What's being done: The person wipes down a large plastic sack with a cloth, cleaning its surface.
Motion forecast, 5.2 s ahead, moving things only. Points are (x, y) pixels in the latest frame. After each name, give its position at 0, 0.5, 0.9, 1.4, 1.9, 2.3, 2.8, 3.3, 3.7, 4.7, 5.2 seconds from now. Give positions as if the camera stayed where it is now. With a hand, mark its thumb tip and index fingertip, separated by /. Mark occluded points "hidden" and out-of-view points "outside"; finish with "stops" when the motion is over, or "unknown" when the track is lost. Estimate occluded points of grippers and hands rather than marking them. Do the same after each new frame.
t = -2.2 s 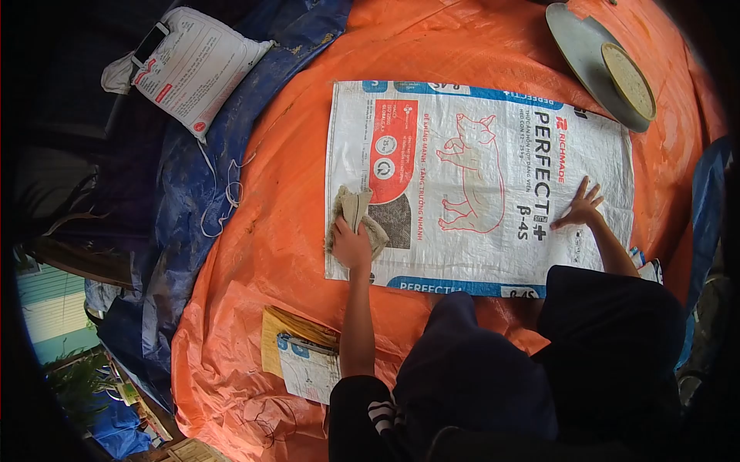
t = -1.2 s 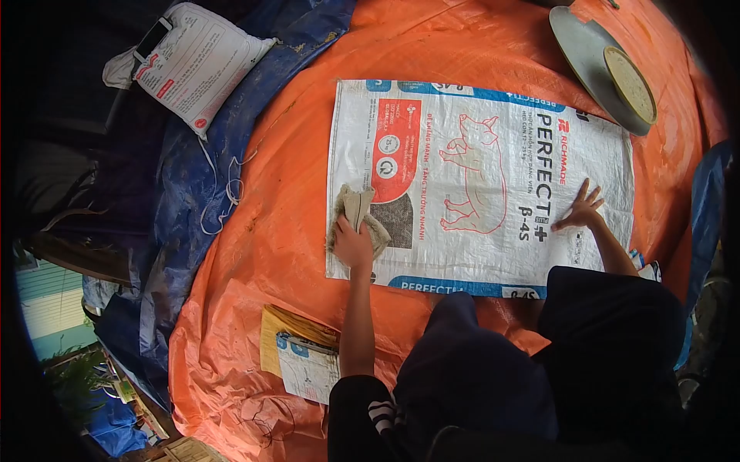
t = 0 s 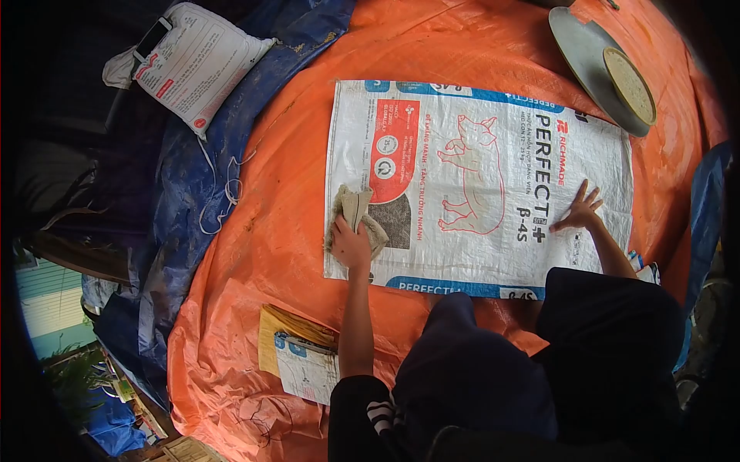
beige cleaning cloth: (355, 219) (355, 220) (355, 220) (356, 220) (355, 220) (356, 220) (371, 223) (430, 241) (352, 250) (358, 242) (436, 230)
left hand: (358, 223)/(341, 218) (358, 223)/(341, 218) (359, 223)/(341, 217) (359, 222)/(341, 218) (359, 222)/(340, 218) (359, 222)/(341, 218) (381, 224)/(361, 214) (436, 249)/(422, 228) (362, 252)/(342, 245) (363, 237)/(344, 237) (441, 233)/(432, 211)

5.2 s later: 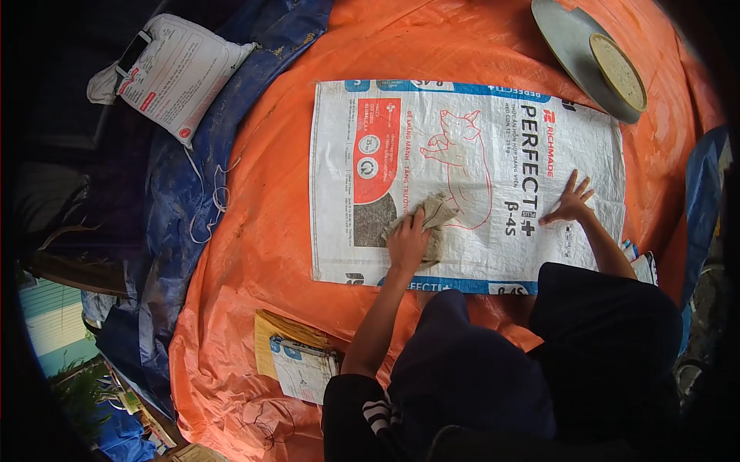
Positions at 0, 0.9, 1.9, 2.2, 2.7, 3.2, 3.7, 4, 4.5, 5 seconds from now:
beige cleaning cloth: (422, 229) (439, 203) (450, 183) (370, 161) (403, 187) (399, 135) (368, 163) (473, 157) (378, 106) (339, 108)
left hand: (427, 231)/(417, 209) (438, 204)/(444, 183) (457, 187)/(457, 163) (377, 157)/(364, 140) (406, 188)/(402, 165) (404, 135)/(397, 116) (372, 167)/(368, 148) (479, 163)/(488, 143) (384, 101)/(375, 89) (338, 106)/(327, 95)

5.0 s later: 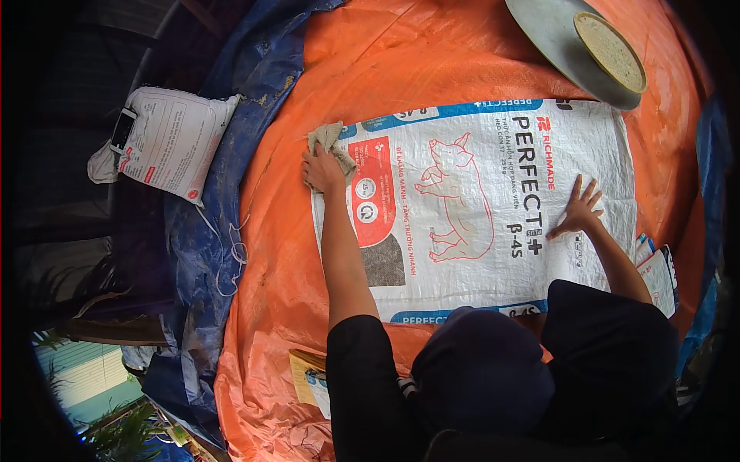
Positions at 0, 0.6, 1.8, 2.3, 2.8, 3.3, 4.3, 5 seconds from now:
beige cleaning cloth: (330, 155) (331, 216) (423, 248) (364, 212) (450, 245) (337, 250) (345, 286) (390, 262)
left hand: (328, 153)/(315, 144) (328, 214)/(322, 192) (430, 249)/(420, 232) (369, 210)/(357, 194) (454, 248)/(451, 227) (348, 248)/(335, 232) (354, 284)/(342, 274) unknown

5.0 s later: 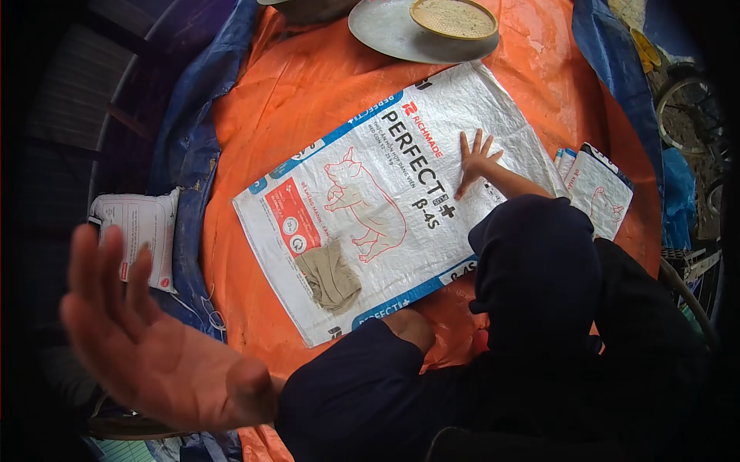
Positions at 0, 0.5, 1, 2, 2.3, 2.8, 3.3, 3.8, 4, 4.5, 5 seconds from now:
right hand: (457, 199)/(464, 131) (472, 182)/(472, 153) (503, 251)/(484, 203) (174, 243)/(172, 242) (123, 236)/(122, 231) (103, 239)/(99, 228) (102, 239)/(100, 228) (104, 240)/(101, 227) (103, 239)/(94, 225) (104, 239)/(97, 235) (104, 243)/(99, 243)

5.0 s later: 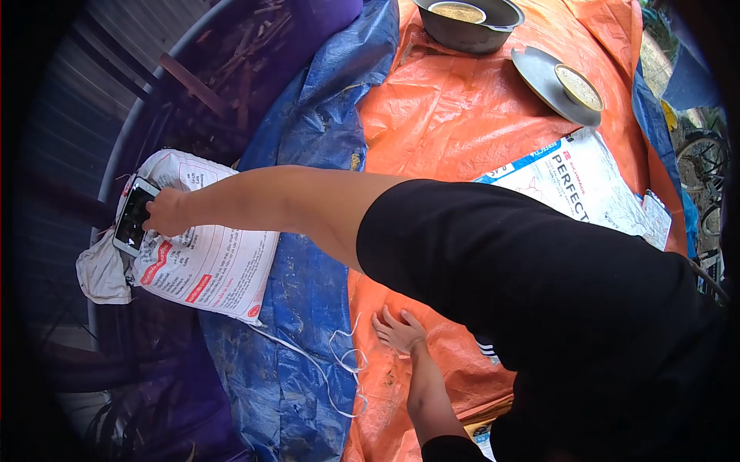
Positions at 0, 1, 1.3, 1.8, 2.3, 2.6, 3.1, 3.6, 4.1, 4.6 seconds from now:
left hand: (402, 310)/(384, 308) (407, 314)/(383, 311) (403, 312)/(383, 309) (403, 312)/(383, 310) (404, 314)/(384, 311) (404, 313)/(383, 310) (402, 308)/(382, 306) (400, 307)/(380, 306) (455, 287)/(438, 286) (529, 300)/(523, 293)
right hand: (160, 232)/(146, 230) (157, 230)/(145, 228) (155, 228)/(134, 218) (157, 229)/(146, 224) (157, 230)/(133, 215) (156, 227)/(139, 211) (197, 235)/(184, 218) (448, 183)/(435, 179) (645, 238)/(650, 225) (653, 287)/(655, 277)

